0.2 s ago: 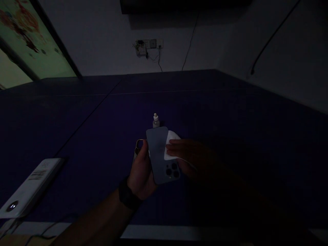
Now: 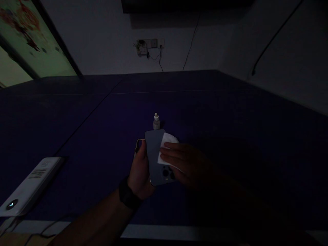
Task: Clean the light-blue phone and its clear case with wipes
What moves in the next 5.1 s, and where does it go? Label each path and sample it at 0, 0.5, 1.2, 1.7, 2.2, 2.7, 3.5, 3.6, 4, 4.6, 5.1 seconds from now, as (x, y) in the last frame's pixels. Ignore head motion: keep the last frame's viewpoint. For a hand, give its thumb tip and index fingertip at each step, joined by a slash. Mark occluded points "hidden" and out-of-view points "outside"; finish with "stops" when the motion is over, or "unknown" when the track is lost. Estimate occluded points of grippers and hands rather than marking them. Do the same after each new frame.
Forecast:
light-blue phone: (159, 157) (152, 155) (151, 154) (153, 155) stops
white folded wipe: (167, 149) (162, 162) (162, 159) (167, 164) (168, 154) (164, 156) (161, 161) (164, 166) (164, 169) (164, 158) (163, 167)
right hand: (172, 165)/(160, 160) (168, 174)/(157, 171) (168, 174)/(156, 170) (172, 177)/(160, 174) (172, 172)/(162, 169) (168, 172)/(158, 166) (163, 179)/(155, 171) (164, 183)/(156, 177) (165, 184)/(157, 179) (165, 177)/(157, 168) (166, 182)/(158, 178)

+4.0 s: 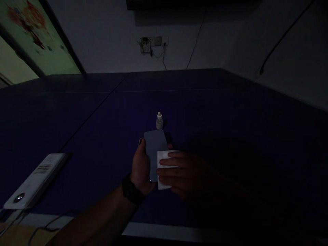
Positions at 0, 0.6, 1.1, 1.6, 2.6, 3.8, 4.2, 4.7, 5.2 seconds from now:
white folded wipe: (167, 169) (166, 158) (165, 167) (170, 159) (166, 168) (166, 169) (165, 168) (168, 159) (172, 146)
right hand: (167, 184)/(158, 179) (167, 177)/(159, 168) (168, 183)/(160, 177) (168, 178)/(159, 171) (168, 183)/(159, 179) (171, 182)/(162, 180) (168, 181)/(157, 178) (173, 169)/(161, 166) (174, 161)/(162, 155)

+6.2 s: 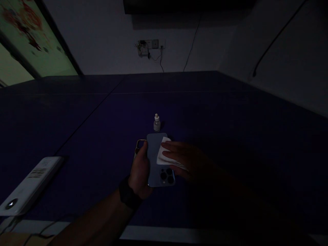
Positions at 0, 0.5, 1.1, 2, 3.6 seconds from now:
light-blue phone: (159, 160) (162, 161) (163, 164) (166, 166) (171, 174)
white folded wipe: (166, 151) (171, 149) (166, 153) (173, 146) (165, 147)
left hand: (148, 142)/(165, 141) (151, 142)/(169, 143) (154, 143)/(172, 143) (157, 145)/(177, 149) (154, 145)/(168, 142)
right hand: (172, 163)/(163, 154) (176, 159)/(165, 155) (174, 159)/(162, 154) (179, 154)/(167, 148) (173, 158)/(158, 149)

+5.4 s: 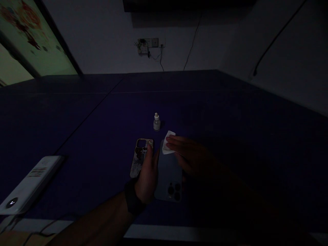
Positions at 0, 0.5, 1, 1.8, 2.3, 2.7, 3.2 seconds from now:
white folded wipe: (170, 143) (166, 146) (161, 160) (164, 161) (168, 151) (169, 154) (164, 153)
right hand: (177, 155)/(164, 149) (174, 158)/(161, 151) (168, 172)/(154, 168) (173, 169)/(156, 166) (172, 166)/(159, 161) (175, 168)/(162, 164) (172, 164)/(161, 160)

